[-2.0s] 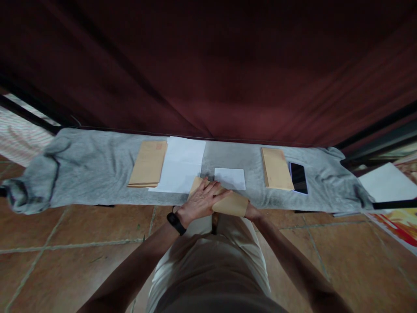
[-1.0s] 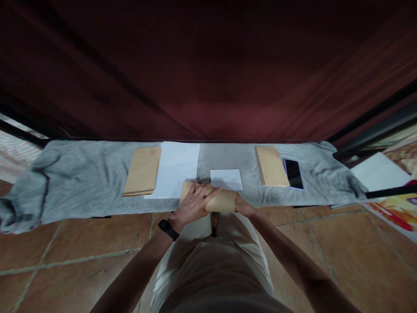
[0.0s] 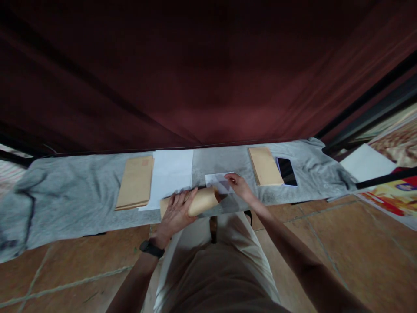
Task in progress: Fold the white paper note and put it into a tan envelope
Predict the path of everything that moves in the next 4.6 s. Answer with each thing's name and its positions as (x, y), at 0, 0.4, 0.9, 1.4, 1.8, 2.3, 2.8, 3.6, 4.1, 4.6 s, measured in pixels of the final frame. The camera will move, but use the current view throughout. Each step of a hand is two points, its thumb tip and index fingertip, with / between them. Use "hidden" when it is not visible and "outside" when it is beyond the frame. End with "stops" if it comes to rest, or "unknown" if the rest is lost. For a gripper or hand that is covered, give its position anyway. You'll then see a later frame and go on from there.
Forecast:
tan envelope: (190, 203) (187, 203) (181, 203) (180, 202) (183, 202) (183, 202) (183, 202) (184, 201) (187, 202) (189, 204)
folded white paper note: (221, 183) (221, 184) (223, 189) (227, 182) (230, 177) (230, 177) (232, 177) (224, 188) stops
left hand: (193, 214)/(196, 190) (190, 216)/(190, 191) (185, 214)/(180, 188) (185, 214)/(179, 188) (187, 213)/(183, 187) (188, 212)/(184, 188) (189, 213)/(184, 188) (190, 212)/(185, 187) (190, 217)/(190, 190) (190, 217)/(194, 193)
right hand: (228, 180)/(224, 179) (220, 181)/(217, 173) (226, 179)/(224, 179) unknown

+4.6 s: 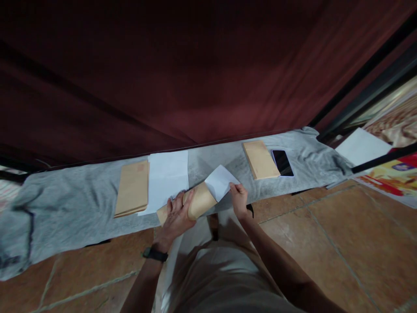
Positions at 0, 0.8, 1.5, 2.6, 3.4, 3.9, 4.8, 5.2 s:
tan envelope: (188, 204) (189, 205) (188, 205) (192, 203) (194, 203) (194, 202) (214, 172) (218, 170)
folded white paper note: (222, 183) (224, 185) (225, 188) (216, 193) (218, 193) (220, 192) hidden hidden
left hand: (189, 217)/(191, 193) (191, 222)/(193, 194) (191, 219)/(192, 193) (195, 217)/(197, 192) (196, 216)/(199, 192) (196, 214)/(200, 191) (219, 196)/(215, 190) (220, 192)/(217, 192)
right hand: (231, 184)/(230, 190) (227, 194)/(228, 193) (237, 188)/(235, 187) (220, 202)/(221, 209) (222, 202)/(221, 203) (221, 203)/(220, 198) unknown

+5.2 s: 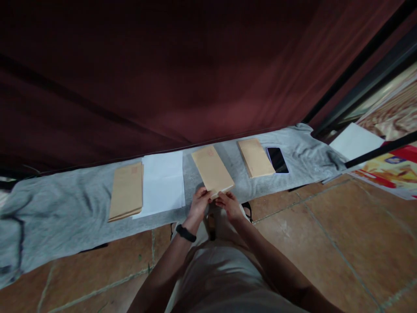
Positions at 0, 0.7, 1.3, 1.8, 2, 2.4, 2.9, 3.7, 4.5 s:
left hand: (215, 192)/(212, 192) (201, 194)/(202, 184) (199, 197)/(207, 190) (204, 198)/(209, 190) (209, 198)/(210, 188) (208, 199)/(208, 186) (209, 191)/(209, 180) (217, 172)/(214, 162) (208, 200)/(208, 188)
right hand: (219, 193)/(220, 195) (219, 191)/(215, 186) (218, 192)/(214, 189) (219, 192)/(213, 188) (217, 191)/(211, 185) (207, 195)/(204, 184) (212, 200)/(209, 188) stops

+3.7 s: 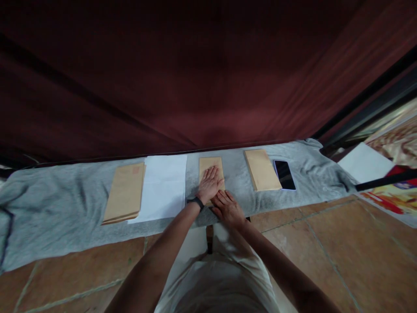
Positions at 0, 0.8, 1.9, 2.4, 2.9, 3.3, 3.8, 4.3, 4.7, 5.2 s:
left hand: (221, 181)/(219, 170) (209, 211)/(210, 197) (205, 212)/(210, 208) (206, 214)/(212, 209) (202, 212)/(207, 206) stops
right hand: (212, 210)/(210, 198) (214, 209)/(210, 198) (220, 205)/(215, 203) (222, 206)/(218, 205) (219, 207)/(216, 205) (209, 207)/(204, 199) (217, 212)/(212, 200) (225, 211)/(220, 199) (219, 215)/(213, 204) (224, 214)/(218, 204)

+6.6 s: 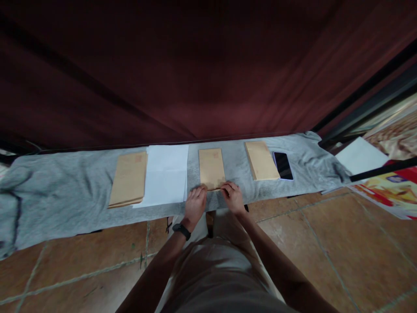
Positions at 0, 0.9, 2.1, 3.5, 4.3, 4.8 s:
tan envelope: (212, 169) (212, 169) (211, 170) (213, 169) (212, 168) (217, 162)
left hand: (205, 194)/(208, 190) (213, 203)/(217, 194) (213, 207)/(216, 193) (209, 204)/(208, 191) (208, 187)/(202, 177) (222, 187)/(214, 176)
right hand: (222, 190)/(219, 190) (222, 189)/(221, 188) (217, 204)/(216, 190) (217, 203)/(216, 189) (218, 201)/(218, 189) (227, 188)/(222, 185)

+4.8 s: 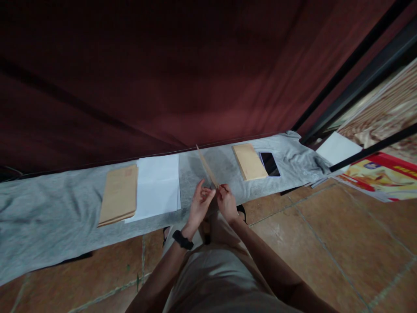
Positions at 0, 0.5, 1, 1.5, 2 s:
tan envelope: (207, 168) (211, 177) (207, 178) stops
left hand: (213, 191)/(205, 181) (210, 196)/(207, 194) (203, 199)/(200, 191) (203, 202)/(205, 195) (214, 216)/(212, 200)
right hand: (218, 191)/(214, 189) (213, 196)/(212, 198) (218, 202)/(213, 200) (217, 209)/(212, 198) (219, 209)/(214, 197)

